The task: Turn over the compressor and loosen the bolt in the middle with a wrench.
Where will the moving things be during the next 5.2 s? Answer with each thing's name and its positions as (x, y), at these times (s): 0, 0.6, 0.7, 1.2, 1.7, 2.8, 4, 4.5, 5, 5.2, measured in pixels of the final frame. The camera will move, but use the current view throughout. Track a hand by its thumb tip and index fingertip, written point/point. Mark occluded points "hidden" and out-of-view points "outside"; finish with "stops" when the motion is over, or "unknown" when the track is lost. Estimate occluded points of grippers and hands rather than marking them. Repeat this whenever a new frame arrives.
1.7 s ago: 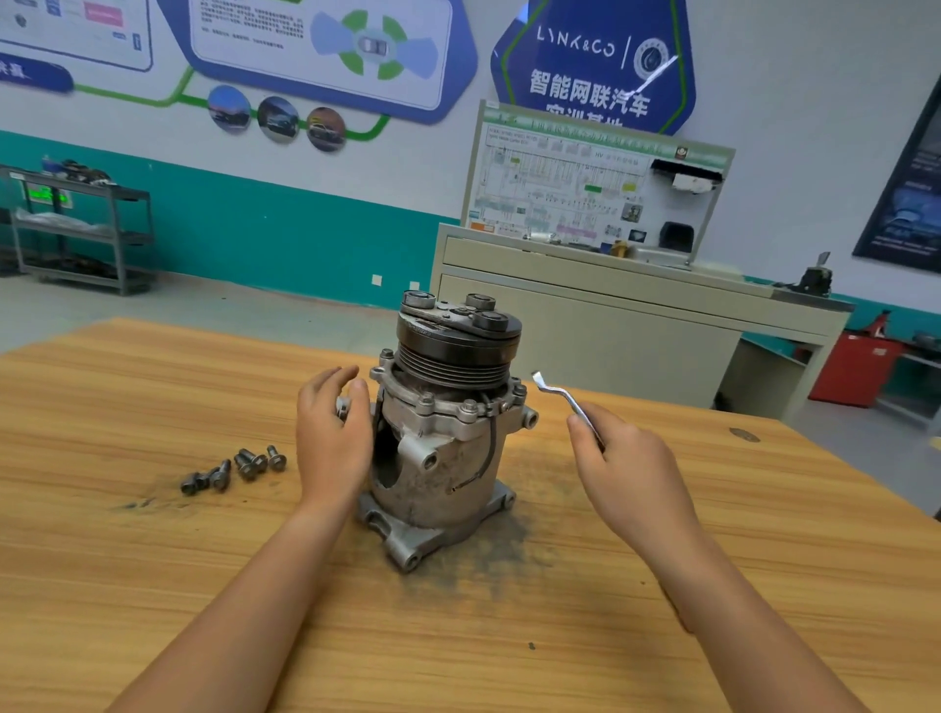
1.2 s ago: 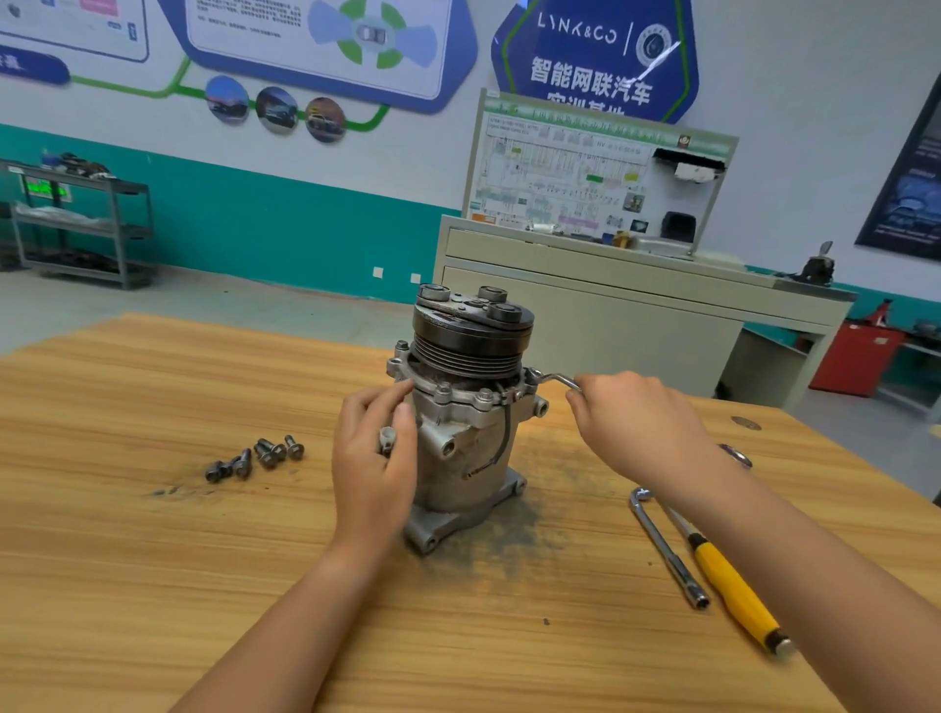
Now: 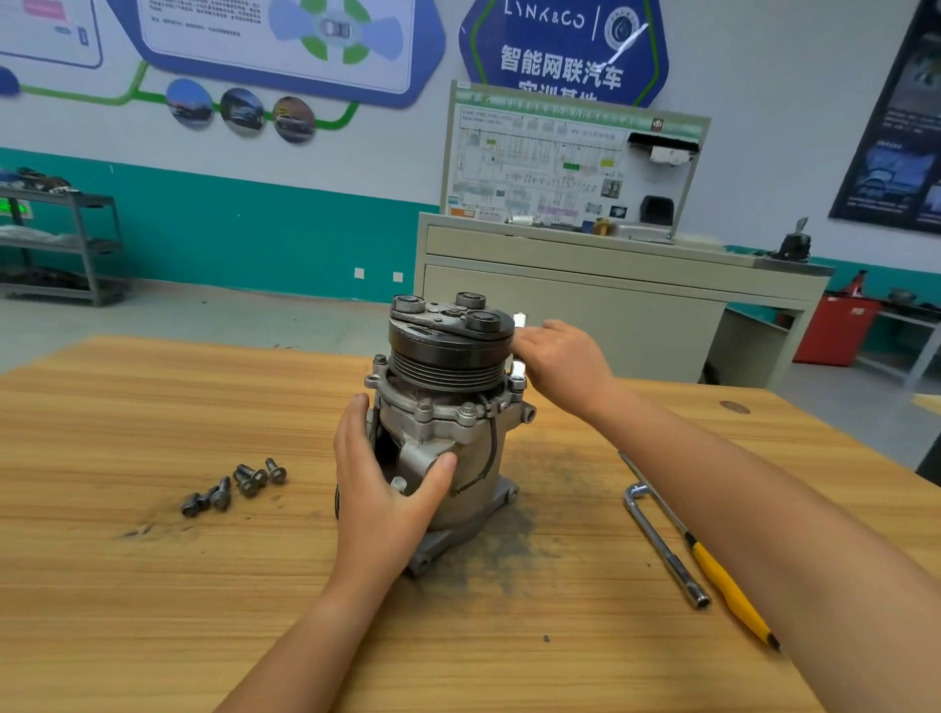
silver offset ring wrench: (519, 360) (608, 396) (596, 395) (543, 384) (559, 378) (554, 378) (563, 391) (554, 384) (525, 360) (550, 328)
left hand: (449, 454)/(365, 384) (445, 454)/(409, 449) (441, 455)/(407, 450) (444, 458)/(403, 471) (444, 454)/(405, 466) stops
right hand: (541, 367)/(517, 358) (602, 396)/(576, 380) (588, 391)/(556, 359) (580, 390)/(564, 385) (600, 377)/(607, 393) (577, 384)/(587, 385) (604, 407)/(580, 395) (593, 384)/(570, 371) (529, 341)/(514, 330) (558, 334)/(550, 316)

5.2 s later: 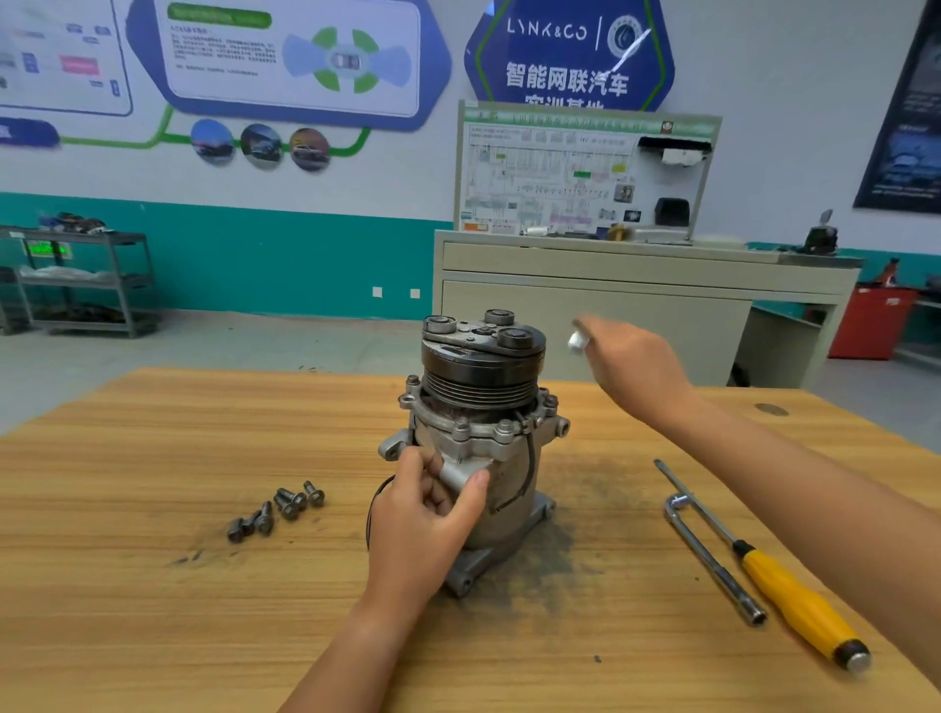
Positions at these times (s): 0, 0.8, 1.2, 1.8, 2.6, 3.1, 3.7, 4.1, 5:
silver offset ring wrench: (579, 340) (568, 395) (581, 384) (586, 335) (580, 393) (550, 371) (599, 400) (578, 393) (579, 392)
right hand: (588, 345)/(579, 327) (617, 405)/(571, 360) (628, 385)/(603, 375) (586, 336)/(582, 335) (600, 402)/(602, 401) (577, 380)/(558, 362) (610, 410)/(607, 402) (610, 407)/(596, 381) (610, 404)/(612, 397)

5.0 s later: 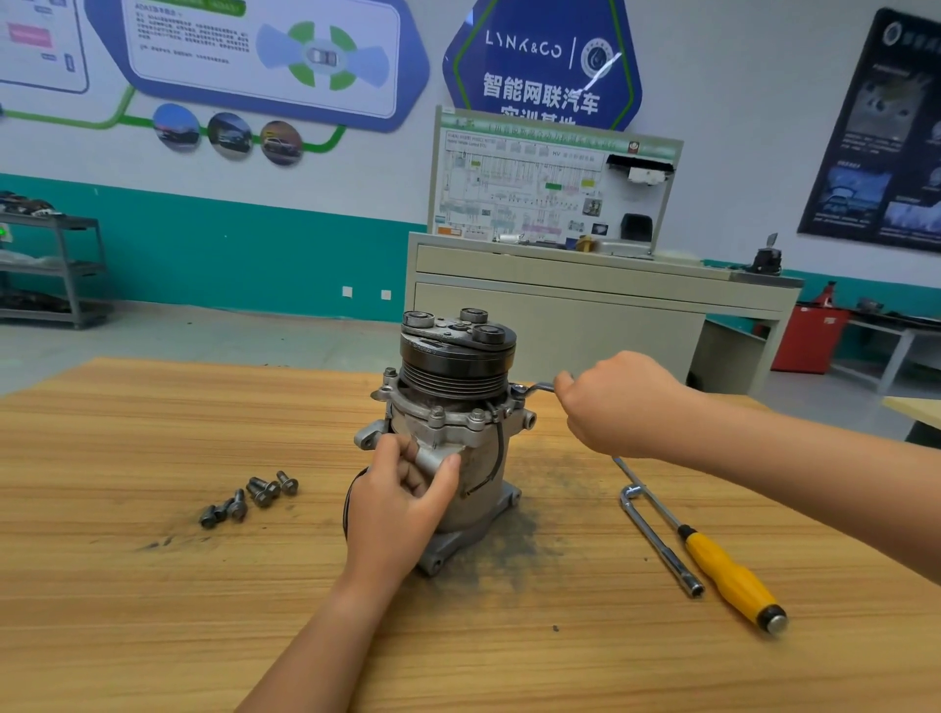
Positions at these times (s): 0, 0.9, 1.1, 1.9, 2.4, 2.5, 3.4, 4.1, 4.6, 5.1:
silver offset ring wrench: (545, 387) (585, 312) (576, 388) (551, 374) (579, 302) (585, 332) (540, 383) (539, 386) (540, 370) (577, 311)
right hand: (573, 398)/(575, 392) (573, 332)/(576, 338) (576, 391)/(572, 385) (580, 370)/(568, 369) (575, 324)/(578, 321) (596, 352)/(594, 351) (573, 393)/(575, 407) (567, 400)/(570, 405) (568, 364)/(554, 361) (567, 329)/(567, 325)

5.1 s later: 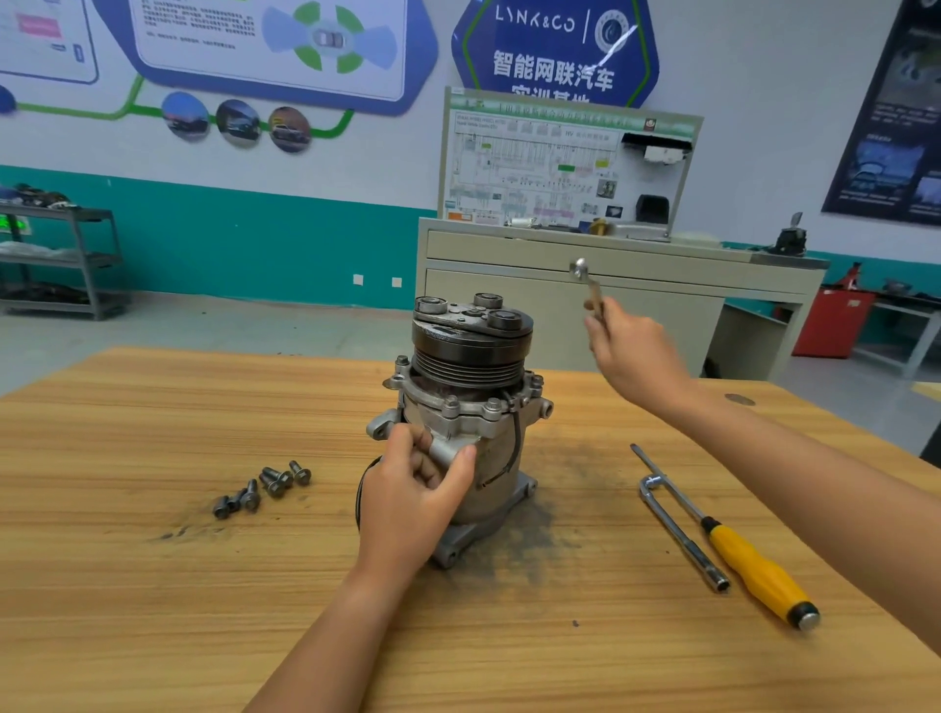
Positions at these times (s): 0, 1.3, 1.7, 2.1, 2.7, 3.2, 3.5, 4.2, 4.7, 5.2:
silver offset ring wrench: (595, 295) (574, 376) (567, 355) (565, 328) (564, 375) (566, 356) (540, 355) (570, 381) (571, 372) (544, 350)
right hand: (586, 314)/(585, 310) (607, 387)/(598, 386) (604, 352)/(595, 355) (585, 320)/(570, 307) (607, 389)/(584, 354) (604, 349)/(588, 347) (555, 357)/(540, 339) (607, 403)/(586, 394) (608, 377)/(609, 388) (554, 339)/(538, 322)

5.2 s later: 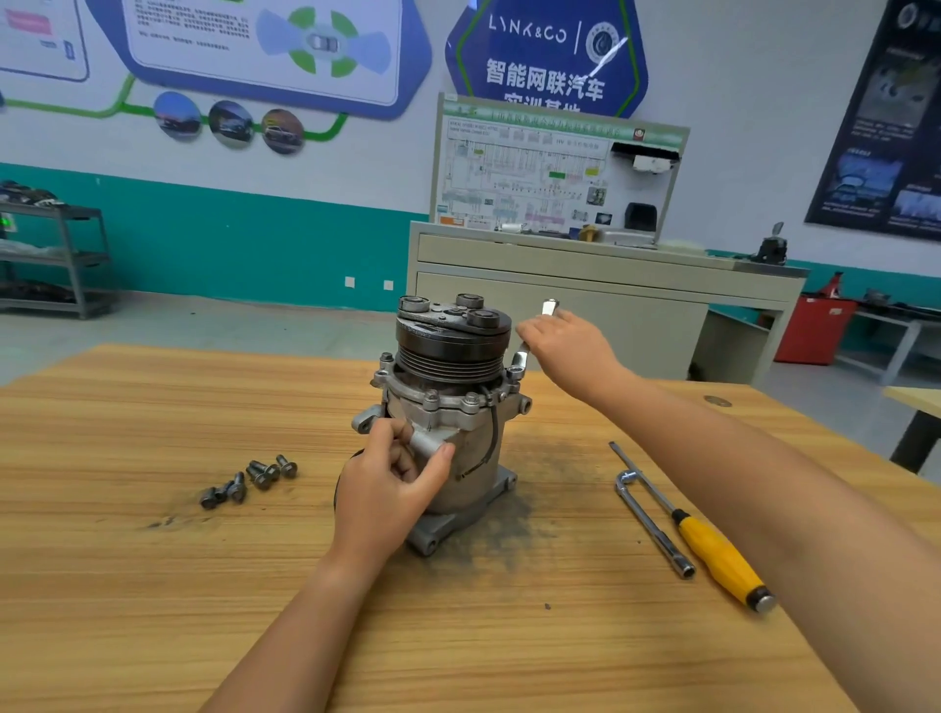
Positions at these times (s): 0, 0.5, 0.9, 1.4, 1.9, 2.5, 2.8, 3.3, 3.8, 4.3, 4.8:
silver offset ring wrench: (525, 348) (572, 376) (535, 370) (551, 362) (518, 348) (568, 376) (551, 372) (546, 365) (557, 368) (519, 350) (567, 372)
right hand: (534, 339)/(520, 322) (596, 390)/(586, 396) (575, 390)/(564, 399) (592, 356)/(586, 364) (532, 333)/(510, 327) (570, 375)/(578, 384) (591, 390)/(577, 387) (584, 372)/(581, 376) (593, 374)/(585, 370) (527, 336)/(505, 325) (581, 390)/(567, 377)

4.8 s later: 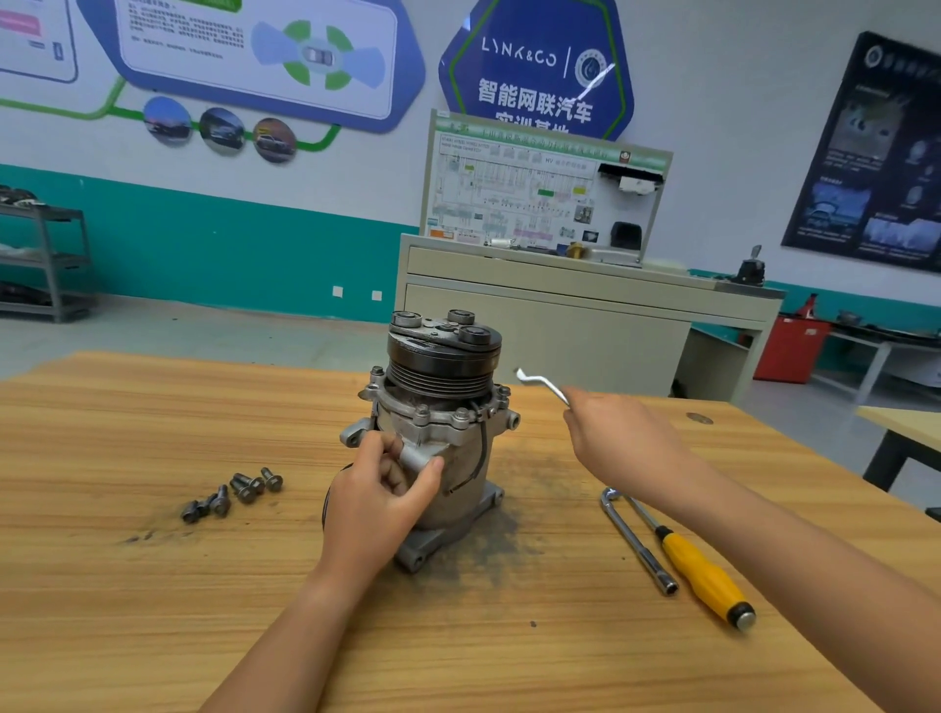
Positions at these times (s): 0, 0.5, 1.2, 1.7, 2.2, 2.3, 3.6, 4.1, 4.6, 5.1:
silver offset ring wrench: (556, 390) (556, 386) (529, 384) (527, 372) (579, 296) (563, 334) (517, 368) (567, 317) (529, 390) (540, 381)
right hand: (569, 408)/(556, 395) (592, 404)/(565, 394) (569, 391)/(551, 384) (558, 368)/(544, 363) (561, 321)/(557, 321) (559, 348)/(556, 351) (543, 361)/(525, 347) (556, 332)/(555, 342) (573, 408)/(558, 408) (579, 379)/(577, 388)

